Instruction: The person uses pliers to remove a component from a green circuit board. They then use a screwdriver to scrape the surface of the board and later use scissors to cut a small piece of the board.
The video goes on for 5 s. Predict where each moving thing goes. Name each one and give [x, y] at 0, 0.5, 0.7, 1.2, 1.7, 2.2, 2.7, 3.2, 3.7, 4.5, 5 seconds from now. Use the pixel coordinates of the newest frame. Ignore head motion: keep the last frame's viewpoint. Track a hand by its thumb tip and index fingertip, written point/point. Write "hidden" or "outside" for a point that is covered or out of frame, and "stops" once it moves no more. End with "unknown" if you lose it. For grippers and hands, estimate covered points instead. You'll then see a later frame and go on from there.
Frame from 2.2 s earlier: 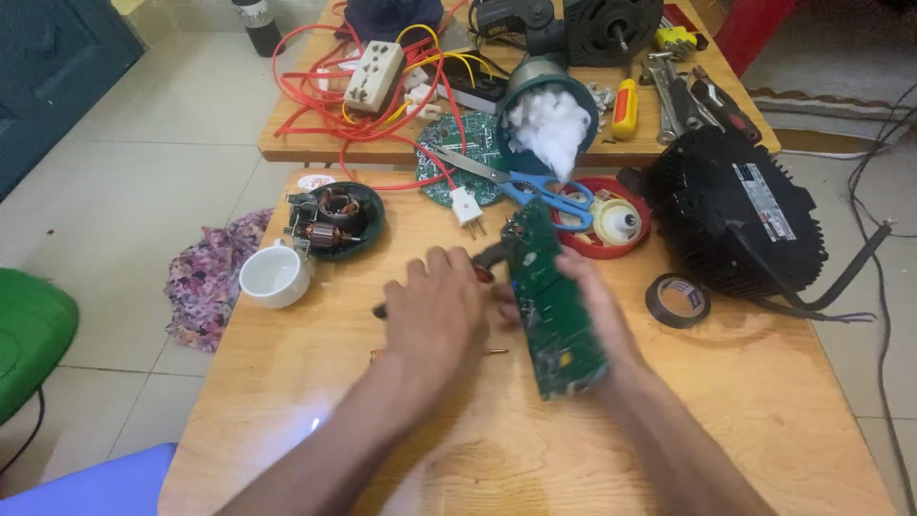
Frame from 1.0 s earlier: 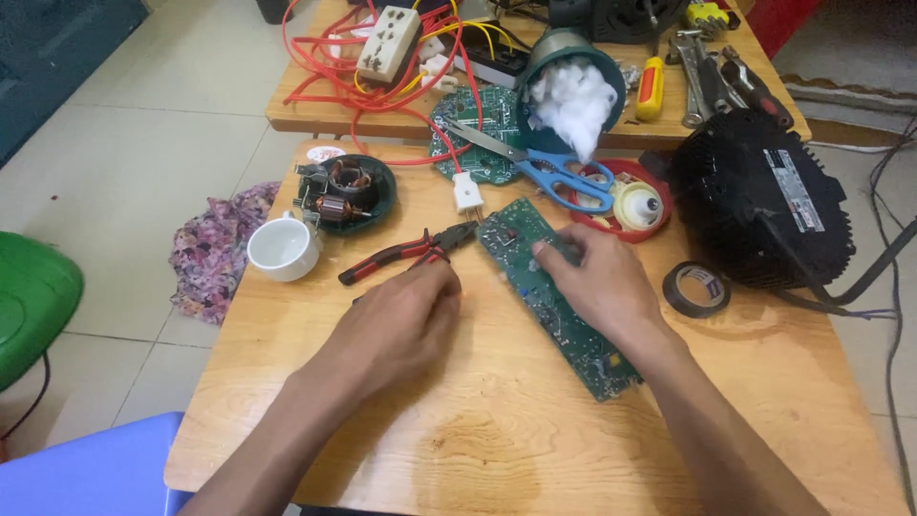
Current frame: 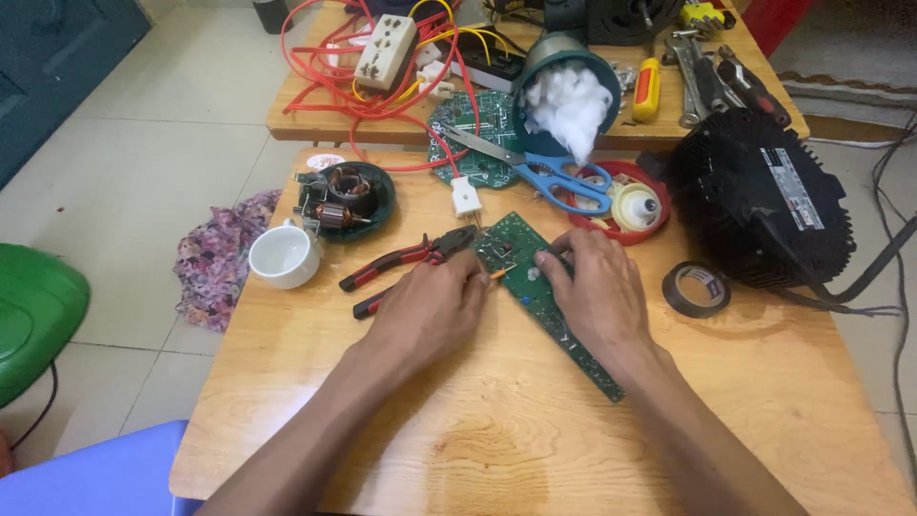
long green circuit board: [547, 307] [561, 311] [556, 310] [553, 312] [554, 313] [555, 311] [544, 308] [546, 312] [551, 299] [557, 288] [558, 289]
red and black pliers: [413, 258] [413, 258] [413, 258] [413, 258] [413, 258] [413, 258] [413, 258] [413, 258] [413, 258] [417, 257] [436, 256]
orange tester screwdriver: [493, 275] [493, 287] [483, 266] [484, 269] [501, 267] [519, 250] [461, 246] [440, 280] [454, 266] [524, 318] [524, 318]
left hand: [478, 281]/[475, 290] [473, 285]/[481, 293] [463, 268]/[467, 272] [463, 264]/[466, 273] [483, 257]/[486, 266] [511, 246]/[509, 249] [447, 256]/[450, 259] [441, 294]/[445, 271] [449, 294]/[441, 283] [433, 276]/[401, 255] [453, 281]/[427, 259]
right hand: [542, 258]/[555, 252] [540, 264]/[534, 255] [536, 263]/[529, 258] [535, 269]/[528, 261] [536, 270]/[531, 259] [534, 265]/[533, 256] [512, 276]/[526, 260] [515, 275]/[526, 262] [515, 267]/[533, 254] [523, 300]/[535, 268] [525, 301]/[530, 262]

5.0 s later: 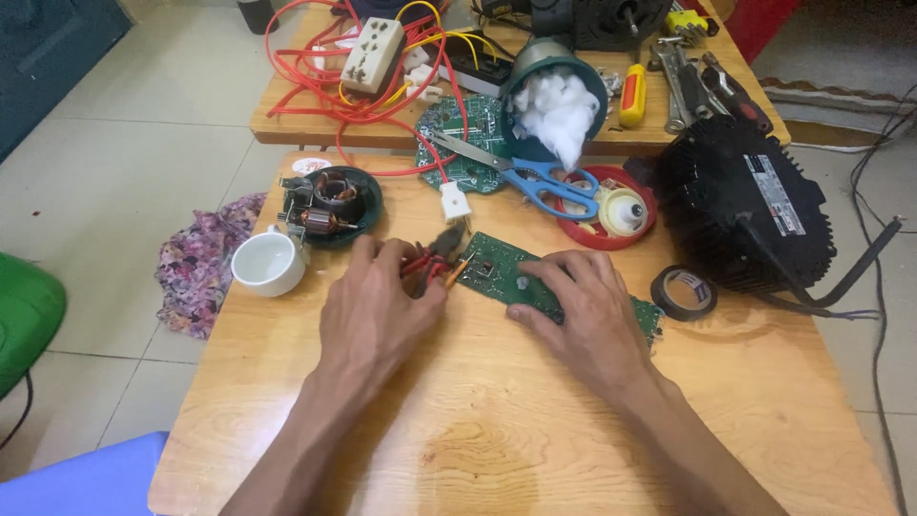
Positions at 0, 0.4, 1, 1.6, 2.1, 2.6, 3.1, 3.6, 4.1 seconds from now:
long green circuit board: [547, 295] [549, 292] [555, 287] [549, 249] [543, 241] [545, 245] stops
red and black pliers: [424, 264] [410, 264] [418, 268] [400, 258] [423, 264] [449, 268] [462, 257] [466, 255] [460, 265]
left hand: [442, 288]/[415, 267] [423, 280]/[394, 259] [429, 291]/[405, 266] [399, 278]/[390, 281] [424, 299]/[442, 298] [449, 306]/[463, 302] [448, 306]/[439, 286] [419, 292]/[428, 264] [432, 302]/[449, 302]
right hand: [514, 308]/[519, 269] [513, 305]/[526, 269] [516, 301]/[566, 245] [506, 259]/[568, 203] [499, 257]/[552, 192] [501, 266]/[551, 192] [496, 266]/[551, 195] [489, 267]/[552, 201] [487, 264]/[545, 194]

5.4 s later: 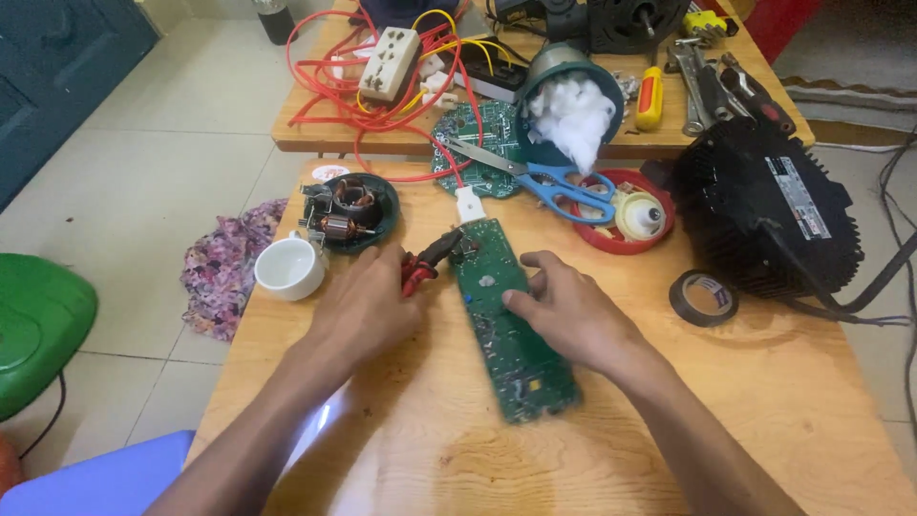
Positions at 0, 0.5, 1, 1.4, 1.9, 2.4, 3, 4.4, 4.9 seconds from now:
long green circuit board: [509, 322] [507, 324] [490, 329] [488, 321] [485, 309] [526, 308] [554, 319] [562, 313] [562, 313]
red and black pliers: [418, 269] [435, 265] [391, 282] stops
orange tester screwdriver: hidden hidden hidden hidden hidden [582, 305] [605, 330] hidden [577, 246]
ratchet wrench with dark handle: [758, 95] [758, 95] [758, 95] [758, 95] [758, 95] [758, 95] [758, 95] [768, 89] [871, 118]
left hand: [417, 295]/[407, 277] [433, 292]/[416, 268] [485, 285]/[461, 281] [480, 284]/[459, 277] [474, 281]/[462, 273] [514, 294]/[506, 279] [543, 294]/[533, 284] [671, 202]/[665, 199] [590, 222]/[585, 224]
right hand: [510, 294]/[528, 263] [535, 276]/[517, 266] [502, 293]/[491, 284] [511, 300]/[511, 315] [504, 317]/[500, 316] [561, 277]/[562, 263] [564, 268]/[565, 258] [771, 110]/[795, 139] [869, 100]/[873, 120]

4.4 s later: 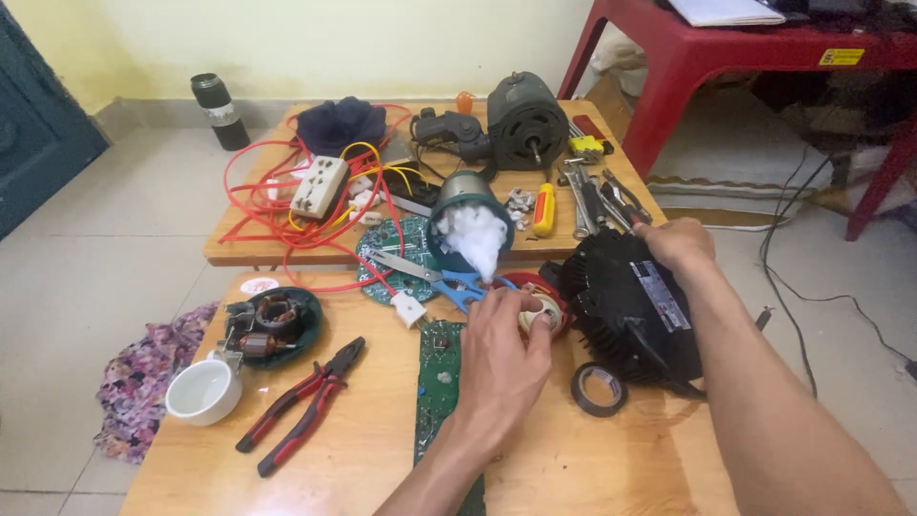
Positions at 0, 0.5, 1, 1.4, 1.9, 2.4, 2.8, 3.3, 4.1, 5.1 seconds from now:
long green circuit board: [444, 401] [444, 401] [444, 401] [437, 427] [454, 436] [444, 435] [453, 421] [456, 421] [457, 417] [455, 409]
ratchet wrench with dark handle: [630, 205] [694, 235] [500, 356] [391, 367] [369, 388] [377, 399] [389, 397] [394, 397] [399, 406] [381, 389]
left hand: [539, 318]/[538, 313] [471, 341]/[471, 341] [444, 325]/[488, 344] [382, 369]/[410, 369] [380, 396]/[380, 376] [384, 401]/[388, 391] [390, 400]/[398, 379] [394, 406]/[398, 372] [392, 413]/[402, 379] [384, 398]/[389, 366]
right hand: [632, 223]/[657, 244] [684, 225]/[693, 239] [504, 389]/[517, 382] [406, 447]/[458, 392] [486, 432]/[463, 416] [435, 472]/[448, 393] [431, 453]/[453, 377] [434, 452]/[455, 374] [435, 451]/[456, 373] [438, 438]/[448, 376]

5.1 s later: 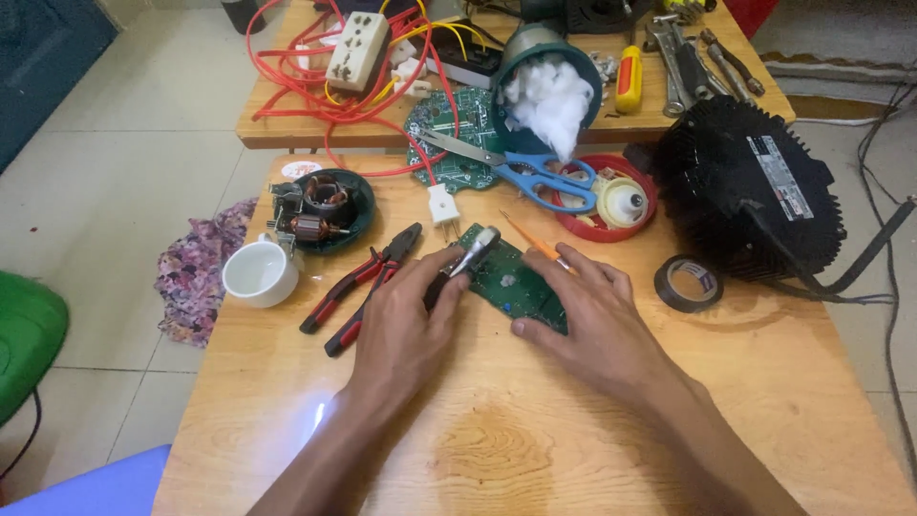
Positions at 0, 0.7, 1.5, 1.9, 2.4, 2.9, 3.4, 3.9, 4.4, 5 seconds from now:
long green circuit board: [532, 298] [543, 273] stops
ratchet wrench with dark handle: [451, 274] [472, 273] [470, 252] [477, 267] [461, 271] [465, 275] [464, 282] [457, 268] [474, 279] [466, 259]
left hand: [460, 281]/[461, 248] [475, 284]/[485, 253] [467, 270]/[481, 233] [480, 280]/[491, 255] [465, 278]/[468, 244] [477, 290]/[467, 277] [479, 292]/[465, 283] [470, 278]/[458, 271] [481, 294]/[490, 271] [467, 283]/[474, 250]
right hand: [515, 326]/[523, 263] [516, 291]/[526, 234] [514, 288]/[525, 232] [516, 289]/[527, 233] [516, 291]/[526, 237] [511, 292]/[531, 223] [513, 293]/[538, 216] stops

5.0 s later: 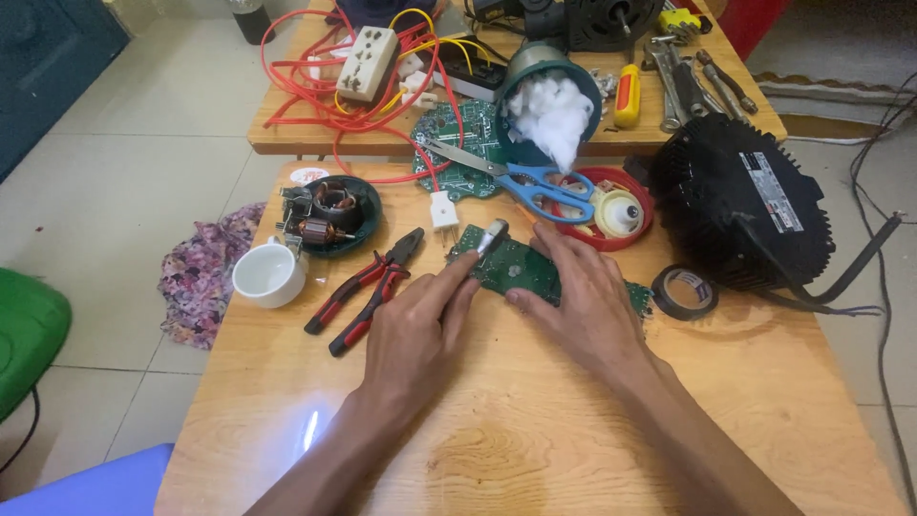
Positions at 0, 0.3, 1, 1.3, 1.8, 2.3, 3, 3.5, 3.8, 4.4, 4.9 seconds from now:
ratchet wrench with dark handle: [470, 262] [469, 263] [475, 273] [474, 272] [475, 274] [476, 285] [478, 286] [457, 288] [472, 293] [461, 275] [482, 259]
left hand: [470, 285]/[478, 254] [471, 288]/[479, 261] [476, 298]/[484, 272] [476, 293]/[481, 268] [477, 297]/[483, 275] [482, 303]/[487, 284] [482, 306]/[487, 288] [460, 302]/[469, 278] [473, 313]/[478, 283] [465, 284]/[471, 265] [481, 285]/[489, 257]

